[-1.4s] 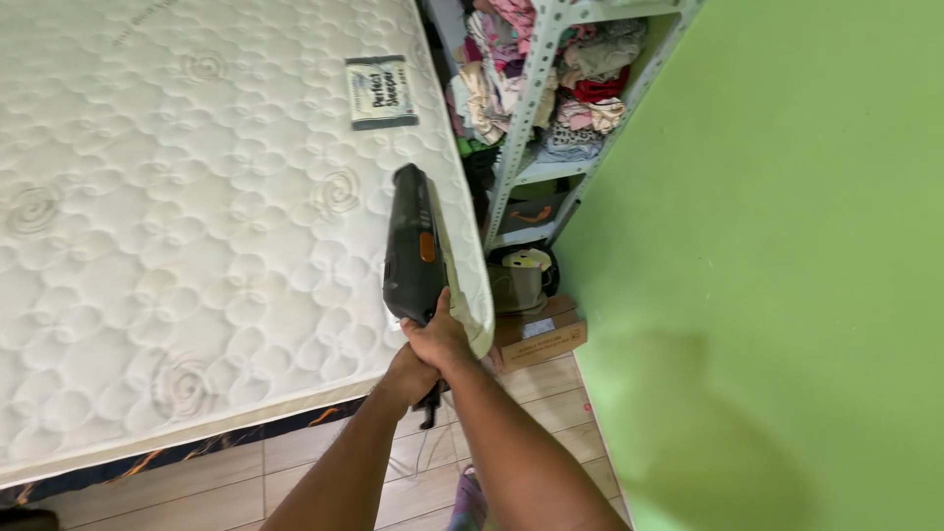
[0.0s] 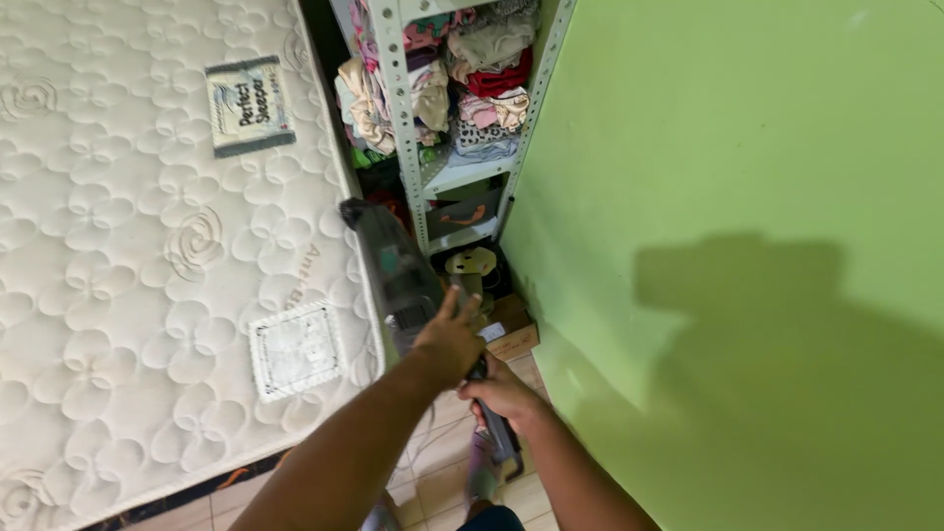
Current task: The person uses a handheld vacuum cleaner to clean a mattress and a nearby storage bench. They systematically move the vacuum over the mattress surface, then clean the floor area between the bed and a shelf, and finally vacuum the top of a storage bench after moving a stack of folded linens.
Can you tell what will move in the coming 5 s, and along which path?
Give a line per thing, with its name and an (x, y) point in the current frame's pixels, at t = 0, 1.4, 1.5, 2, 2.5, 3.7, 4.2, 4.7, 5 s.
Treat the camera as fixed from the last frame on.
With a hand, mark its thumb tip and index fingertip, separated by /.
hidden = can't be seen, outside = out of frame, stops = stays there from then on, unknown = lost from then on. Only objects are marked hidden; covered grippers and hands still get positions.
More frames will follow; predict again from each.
dark gray handheld vacuum cleaner: (415, 299) (386, 265) (392, 279) (411, 323) (383, 255) (416, 346) (409, 306) (394, 251) (394, 285)
left hand: (459, 378)/(474, 346) (412, 337)/(429, 313) (421, 347)/(433, 322) (449, 402)/(456, 372) (415, 322)/(432, 298) (474, 410)/(476, 385) (458, 368)/(464, 351) (426, 308)/(449, 282) (439, 341)/(452, 323)
right hand: (459, 393)/(461, 363) (421, 346)/(424, 337) (428, 358)/(430, 349) (465, 419)/(465, 401) (425, 336)/(432, 329) (473, 436)/(477, 436) (457, 392)/(458, 390) (429, 325)/(428, 326) (433, 366)/(432, 365)

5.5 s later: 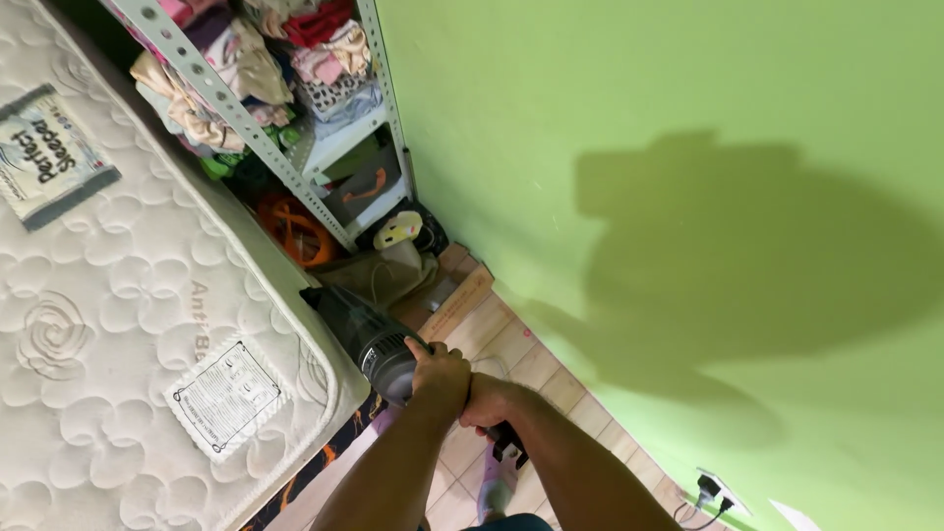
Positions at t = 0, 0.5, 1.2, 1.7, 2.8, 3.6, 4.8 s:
dark gray handheld vacuum cleaner: (382, 354) (355, 303) (362, 324) (402, 370) (346, 320) (392, 364) (401, 375)
left hand: (457, 389)/(457, 368) (420, 338)/(426, 317) (433, 376)/(436, 344) (486, 425)/(487, 380) (422, 373)/(422, 348) (469, 400)/(467, 383) (487, 401)/(481, 379)
right hand: (465, 423)/(465, 422) (423, 364)/(427, 368) (440, 393)/(443, 391) (506, 444)/(499, 431) (435, 398)/(431, 392) (487, 435)/(483, 420) (499, 444)/(486, 423)

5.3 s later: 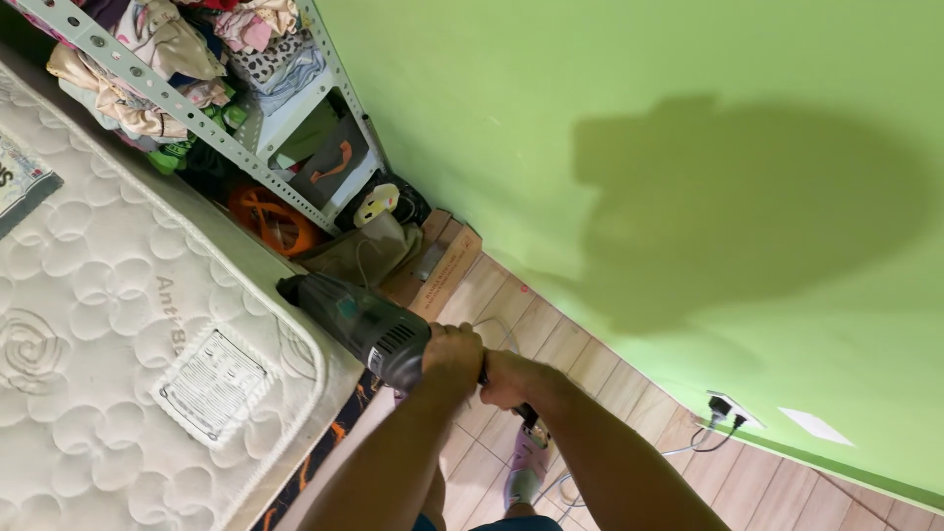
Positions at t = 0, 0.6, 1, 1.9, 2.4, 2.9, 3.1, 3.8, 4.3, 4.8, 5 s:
dark gray handheld vacuum cleaner: (389, 341) (341, 299) (414, 349) (368, 307) (381, 326) (439, 402) (442, 402) (369, 322) (418, 378) (396, 407) (386, 389)
left hand: (467, 365)/(465, 348) (415, 341)/(420, 312) (486, 395)/(489, 362) (435, 354)/(441, 320) (455, 378)/(458, 341) (522, 454)/(522, 424) (511, 459)/(516, 427) (443, 376)/(451, 345) (490, 441)/(498, 409) (469, 476)/(477, 436) (462, 457)/(470, 419)
right hand: (490, 396)/(482, 381) (431, 356)/(427, 349) (507, 413)/(502, 402) (451, 366)/(447, 355) (469, 391)/(462, 375) (537, 485)/(533, 474) (539, 481)/(534, 472) (457, 395)/(456, 385) (513, 467)/(508, 447) (488, 502)/(485, 475) (480, 476)/(472, 451)

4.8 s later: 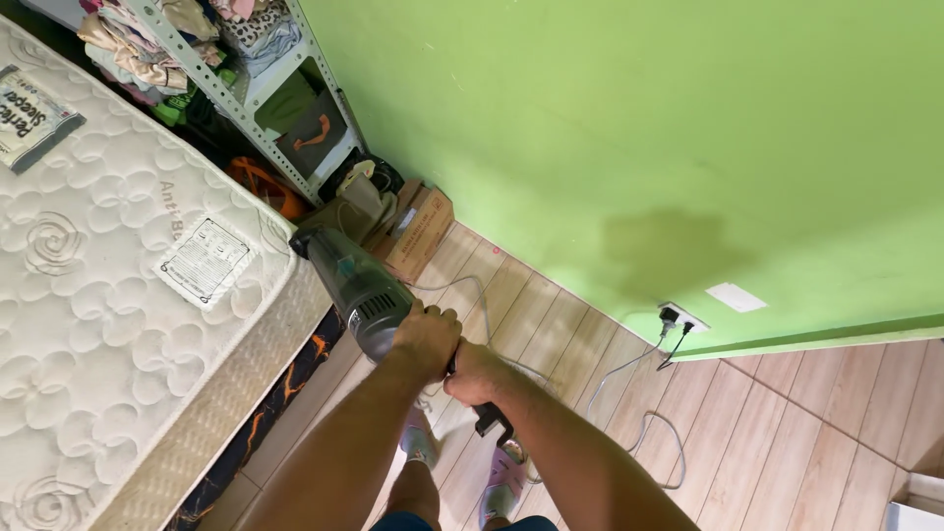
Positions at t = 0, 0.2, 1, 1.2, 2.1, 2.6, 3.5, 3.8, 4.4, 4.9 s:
dark gray handheld vacuum cleaner: (375, 305) (367, 291) (376, 276) (392, 291) (359, 263) (367, 253) (387, 285) (337, 234) (316, 228) (362, 260)
left hand: (440, 368)/(448, 337) (434, 351)/(442, 322) (438, 333)/(447, 305) (453, 358)/(462, 327) (417, 320)/(425, 291) (429, 306)/(430, 277) (463, 333)/(456, 308) (408, 282)/(405, 251) (379, 270)/(388, 249) (431, 296)/(436, 282)
right hand: (455, 383)/(454, 368) (449, 364)/(444, 350) (446, 345)/(443, 343) (464, 368)/(465, 367) (429, 329)/(431, 328) (436, 312)/(440, 313) (479, 340)/(482, 339) (415, 290)/(418, 290) (397, 281)/(396, 279) (458, 305)/(453, 302)

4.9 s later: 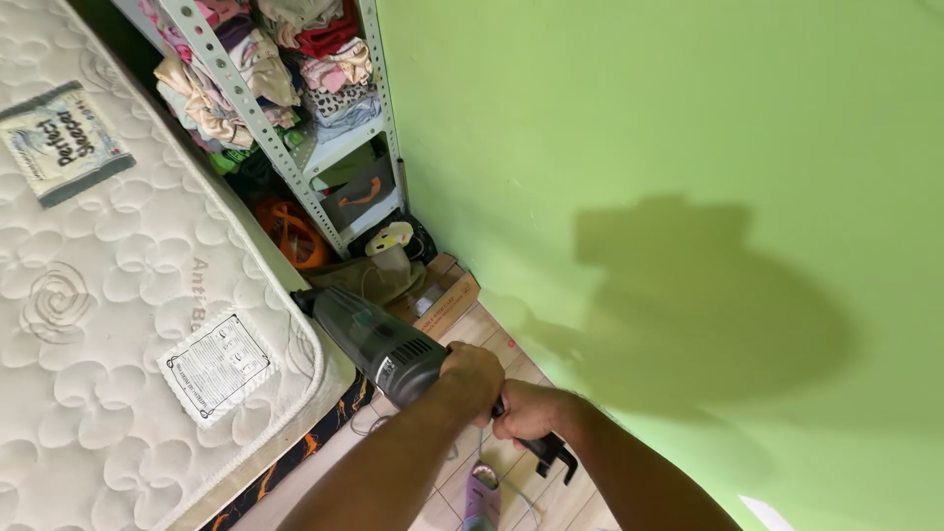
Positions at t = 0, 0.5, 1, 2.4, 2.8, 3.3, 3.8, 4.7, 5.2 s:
dark gray handheld vacuum cleaner: (401, 361) (365, 321) (285, 226) (353, 310) (265, 225) (310, 266) (364, 349) outside outside
left hand: (467, 416)/(473, 396) (430, 377)/(437, 353) (347, 287)/(356, 256) (434, 327)/(432, 315) (330, 281)/(338, 247) (388, 312)/(391, 289) (458, 385)/(454, 355) outside outside
right hand: (496, 433)/(489, 424) (455, 392)/(450, 387) (356, 292)/(361, 293) (446, 359)/(442, 349) (341, 293)/(342, 292) (396, 332)/(392, 331) (463, 412)/(463, 373) outside outside

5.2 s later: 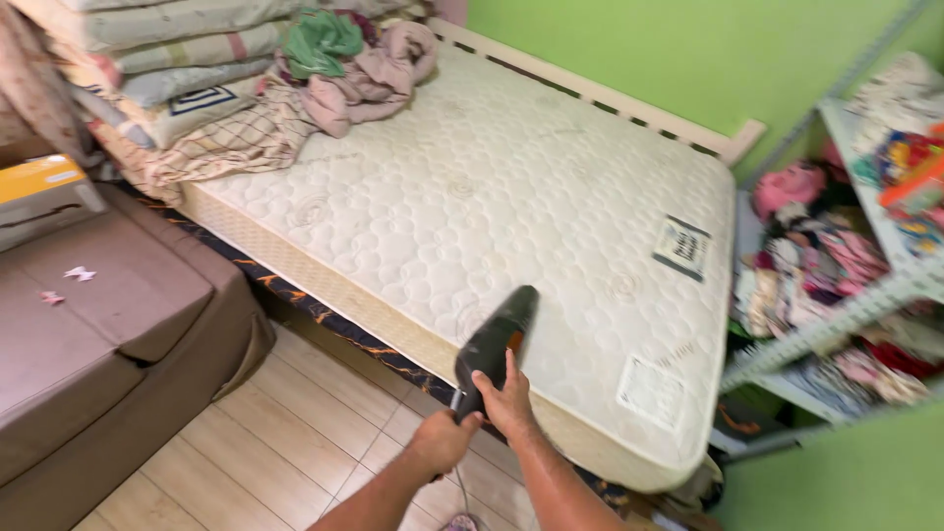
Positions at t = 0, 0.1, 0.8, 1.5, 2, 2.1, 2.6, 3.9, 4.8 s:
dark gray handheld vacuum cleaner: (491, 351) (501, 339) (538, 284) (425, 298) (350, 269) (343, 252) (202, 248) (84, 396) (59, 436)
left hand: (480, 416)/(465, 437) (492, 402)/(475, 424) (537, 343)/(511, 357) (396, 381)/(381, 365) (309, 366)/(303, 350) (300, 351)/(292, 334) (181, 332)/(180, 332) (18, 488)/(27, 484) outside
right hand: (478, 375)/(510, 357) (479, 364)/(513, 341) (515, 305)/(556, 286) (395, 352)/(398, 356) (316, 336)/(322, 330) (304, 319)/(312, 314) (166, 317)/(172, 311) (118, 411)/(153, 404) outside

